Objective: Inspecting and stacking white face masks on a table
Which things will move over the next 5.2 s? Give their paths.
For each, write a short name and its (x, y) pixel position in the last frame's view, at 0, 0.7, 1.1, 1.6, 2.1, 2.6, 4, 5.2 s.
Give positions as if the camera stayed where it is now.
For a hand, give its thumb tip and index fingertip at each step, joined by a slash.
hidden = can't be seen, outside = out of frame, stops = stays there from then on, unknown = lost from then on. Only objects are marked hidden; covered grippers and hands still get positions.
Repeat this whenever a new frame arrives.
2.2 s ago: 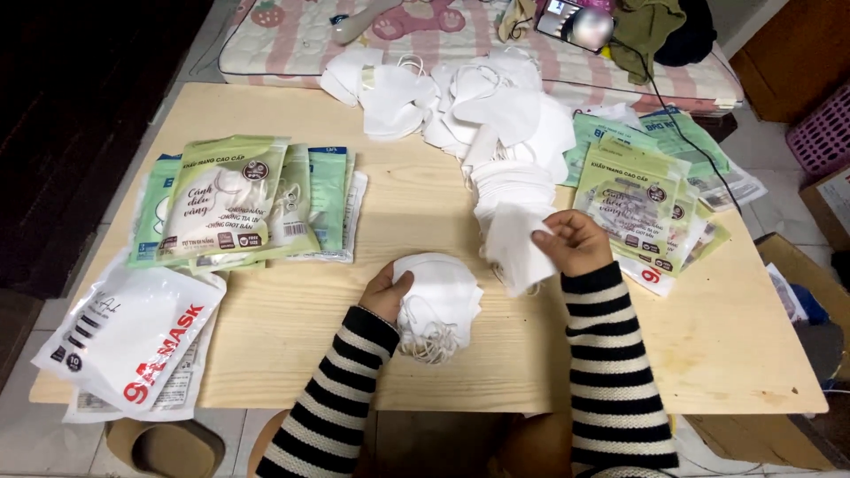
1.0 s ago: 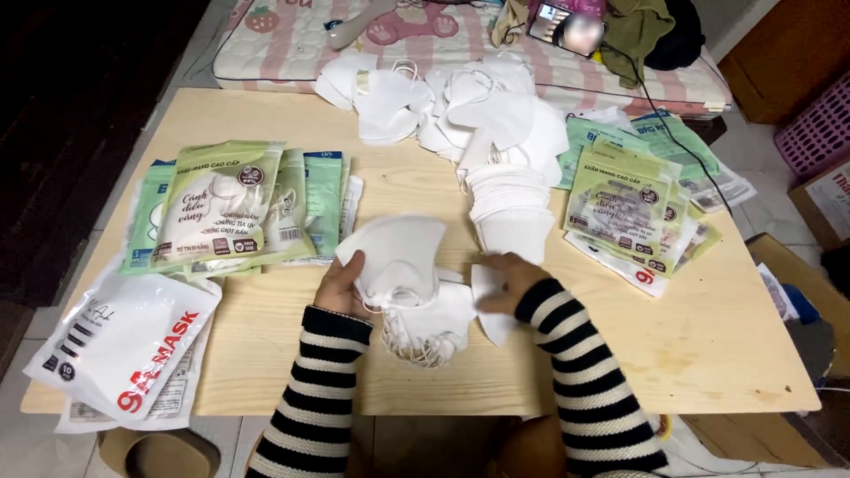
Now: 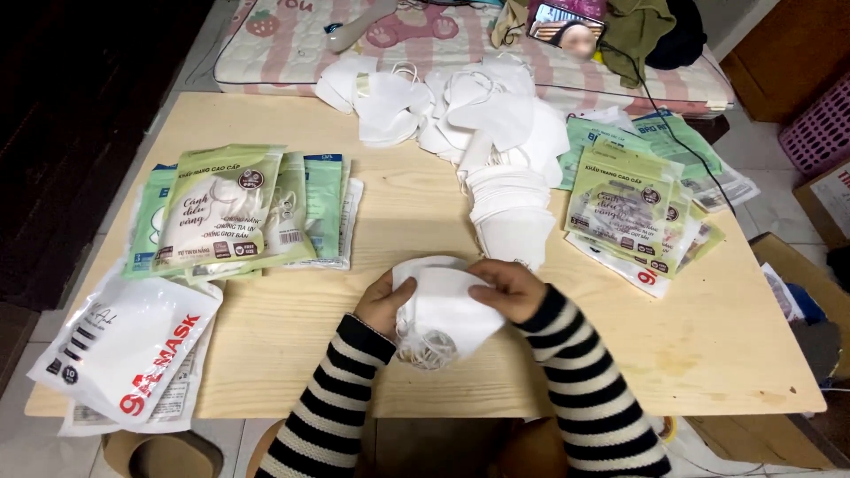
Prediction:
stack of white face masks: (430, 300) (419, 285) (395, 266) (400, 276) (370, 260) (391, 269) (374, 261) (384, 265)
stack of folded white masks: (436, 334) (436, 334) (423, 334) (435, 228) (436, 245) (428, 237) stops
left hand: (413, 277)/(415, 264) (403, 266)/(399, 250) (363, 260)/(365, 247) (369, 262)/(367, 248) (342, 250)/(336, 242) (363, 256)/(357, 245) (357, 261)/(341, 243) (364, 258)/(355, 243)
right hand: (472, 293)/(463, 276) (465, 267)/(465, 255) (422, 328)/(430, 268) (461, 256)/(456, 201) (467, 246)/(467, 221) (465, 252)/(467, 225) (449, 255)/(451, 246) (507, 229)/(508, 224)

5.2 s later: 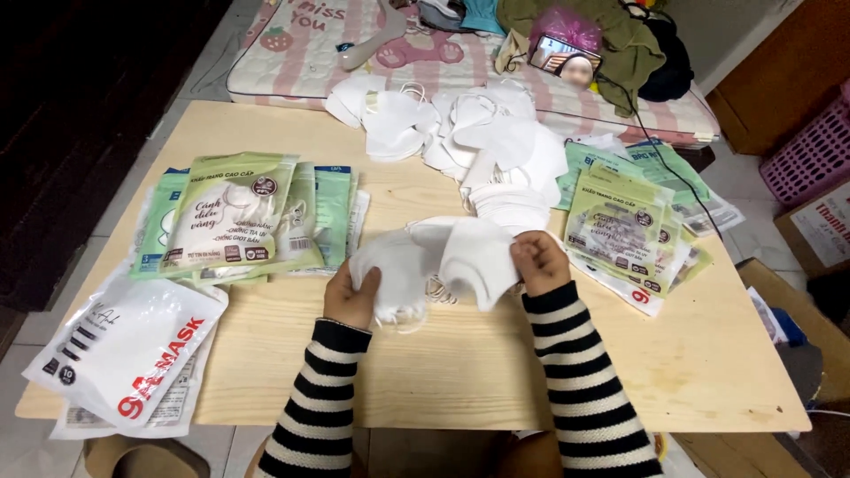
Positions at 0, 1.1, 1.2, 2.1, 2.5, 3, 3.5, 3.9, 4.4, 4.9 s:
stack of white face masks: (394, 275) (436, 300) (436, 300) (379, 261) (374, 263) (374, 260) (403, 290) (380, 280) (422, 308) (427, 315)
white face mask: (478, 262) (443, 298) (442, 299) hidden hidden hidden hidden hidden hidden hidden
white face mask: hidden hidden hidden hidden hidden hidden (452, 255) (463, 257) (436, 308) hidden
left hand: (376, 267)/(367, 252) (406, 273)/(403, 269) (411, 269)/(395, 259) (355, 263)/(352, 248) (362, 262)/(365, 245) (368, 260)/(368, 250) (384, 265)/(386, 264) (378, 269)/(376, 265) (398, 270)/(408, 282) (419, 286)/(423, 305)
right hand: (515, 244)/(517, 239) (456, 270)/(460, 268) (456, 268)/(461, 266) (435, 271)/(444, 225) (444, 270)/(447, 233) (461, 274)/(470, 241) (460, 273)/(469, 239) (484, 247)/(490, 238) (450, 283)/(452, 268) (436, 288)/(439, 274)

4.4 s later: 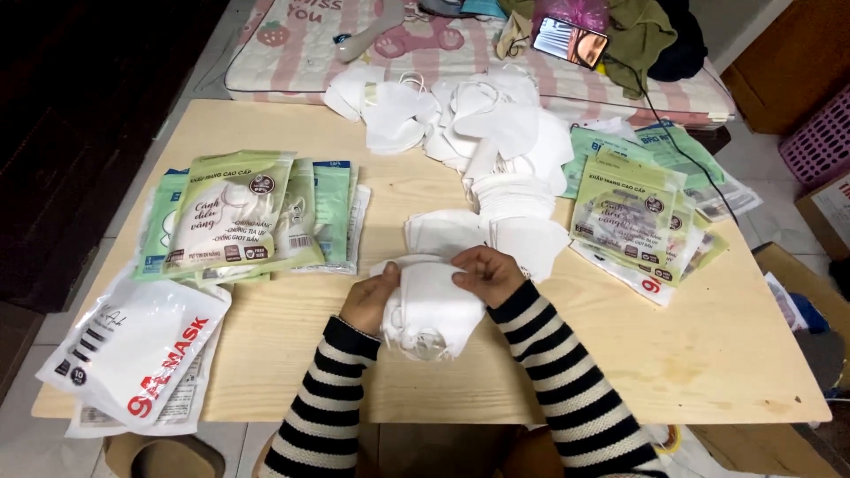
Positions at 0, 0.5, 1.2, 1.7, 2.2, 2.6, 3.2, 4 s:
stack of white face masks: (425, 303) (431, 310) (434, 314) (432, 316) (430, 329) (440, 347) (445, 341) (449, 316)
stack of folded white masks: (442, 235) (442, 235) (442, 235) (442, 235) (427, 245) (424, 260) (506, 235) (520, 246)
left hand: (400, 265)/(411, 277) (423, 281)/(427, 300) (423, 279)/(428, 295) (421, 294)/(419, 292) (426, 305)/(427, 309) (441, 332)/(440, 334) (436, 319)/(436, 324) (434, 284)/(427, 279)
right hand: (454, 277)/(456, 261) (439, 282)/(442, 268) (449, 285)/(451, 276) (442, 252)/(452, 221) (425, 255)/(433, 204) (433, 271)/(428, 231) (507, 246)/(510, 206) (519, 251)/(525, 222)

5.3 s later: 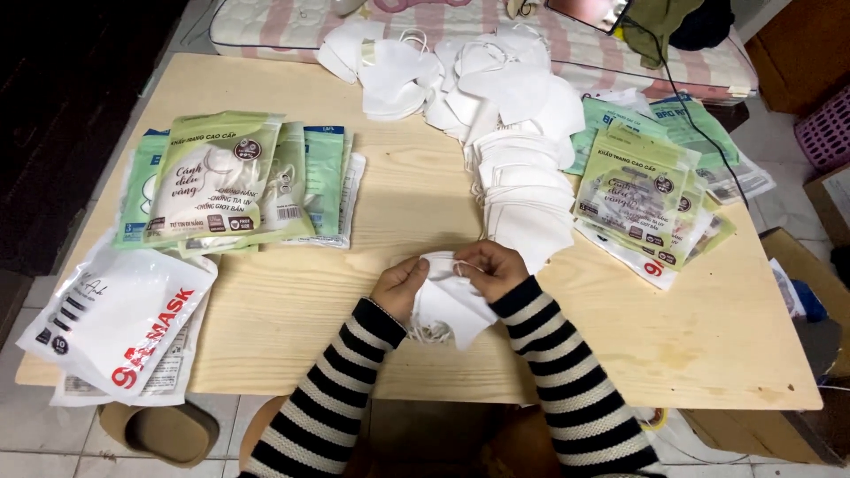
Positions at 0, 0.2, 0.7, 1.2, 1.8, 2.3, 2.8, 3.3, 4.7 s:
stack of white face masks: (448, 299) (447, 298) (376, 236) (378, 241) (418, 268) (415, 262) (437, 282) (431, 276) (442, 292)
small stack of white masks: hidden hidden (435, 292) (430, 296) (523, 246) (528, 246) (528, 246) (528, 246) hidden
white face mask: hidden hidden hidden hidden hidden (512, 245) (445, 279) hidden hidden
white face mask: hidden hidden hidden hidden hidden hidden hidden (518, 245) (447, 290)
left hand: (425, 258)/(440, 262) (433, 264)/(444, 269) (346, 227)/(348, 221) (341, 228)/(341, 218) (388, 247)/(394, 241) (392, 248)/(399, 241) (415, 253)/(425, 246) (399, 251)/(407, 245) (422, 259)/(429, 253)
right hand: (458, 266)/(457, 252) (457, 267)/(456, 254) (465, 273)/(469, 259) (433, 295)/(441, 255) (529, 246)/(541, 220) (540, 228)/(542, 222) (459, 260)/(463, 252) (528, 250)/(543, 229) (462, 263)/(469, 253)

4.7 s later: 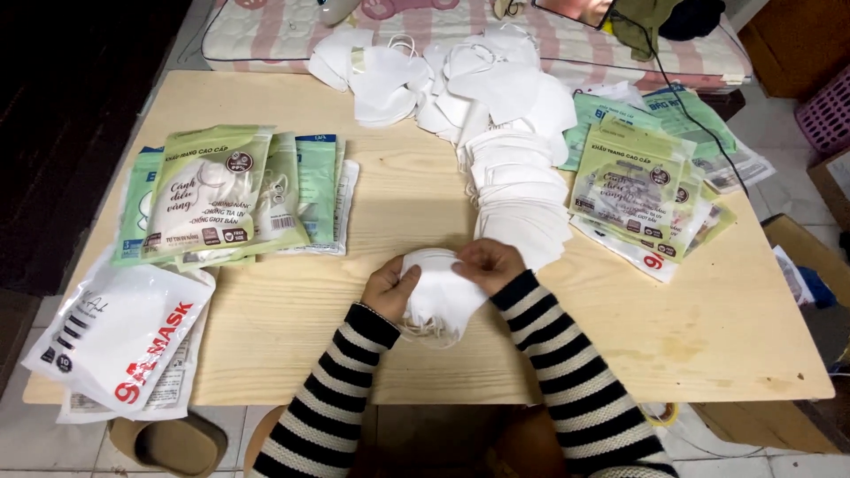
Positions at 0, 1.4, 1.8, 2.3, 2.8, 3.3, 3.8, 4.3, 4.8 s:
stack of white face masks: (438, 295) (435, 291) (434, 289) (425, 284) (415, 278) (438, 289) (441, 290) (440, 294) (445, 298)
white face mask: (525, 232) (440, 288) hidden hidden hidden hidden hidden hidden hidden
white face mask: hidden (522, 237) (522, 237) (509, 242) (459, 282) (445, 285) hidden hidden hidden
white face mask: hidden hidden hidden hidden (527, 226) (527, 226) (507, 234) (452, 288) (448, 294)
left hand: (417, 262)/(424, 256) (415, 263)/(420, 256) (408, 262)/(412, 253) (402, 259)/(405, 250) (398, 256)/(401, 244) (416, 266)/(409, 236) (414, 272)/(430, 267) (421, 257)/(427, 264) (421, 268)/(424, 267)
right hand: (457, 265)/(464, 255) (452, 272)/(459, 262) (515, 248)/(527, 219) (525, 239)/(527, 222) (476, 257)/(481, 242) (479, 245)/(485, 234) (512, 246)/(525, 233) (459, 281)/(466, 261) (505, 242)/(513, 222)

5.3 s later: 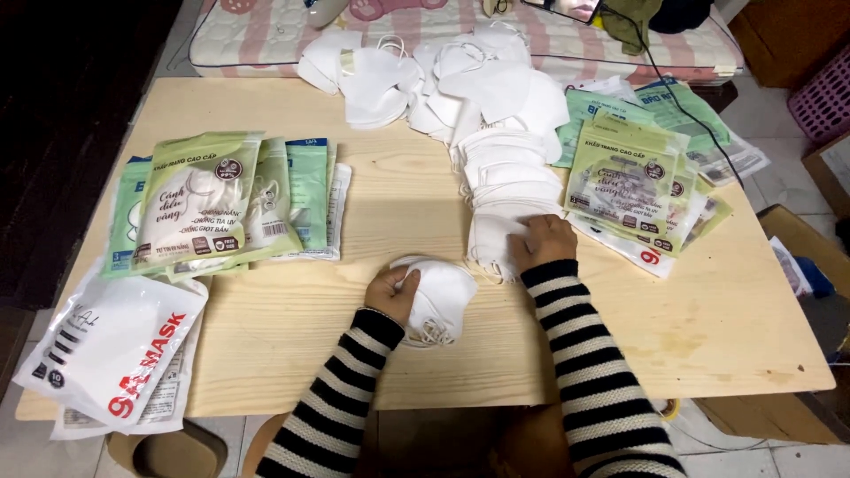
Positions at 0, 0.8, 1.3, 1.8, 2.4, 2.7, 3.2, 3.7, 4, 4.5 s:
white face mask: (498, 239) (445, 286) (440, 289) hidden hidden hidden hidden hidden hidden hidden
white face mask: hidden (506, 228) (506, 228) (501, 235) (439, 289) (438, 288) hidden hidden hidden hidden
white face mask: hidden hidden hidden hidden (512, 229) (512, 229) (506, 236) (498, 235) (447, 286) (438, 289)
right hand: (514, 236)/(525, 224) (457, 275)/(463, 265) (500, 236)/(509, 220) (520, 224)/(526, 217) (449, 272)/(457, 271) (499, 234)/(506, 222) (527, 233)/(534, 218) (529, 218)/(528, 211) (468, 258)/(468, 259) (482, 236)/(487, 223)

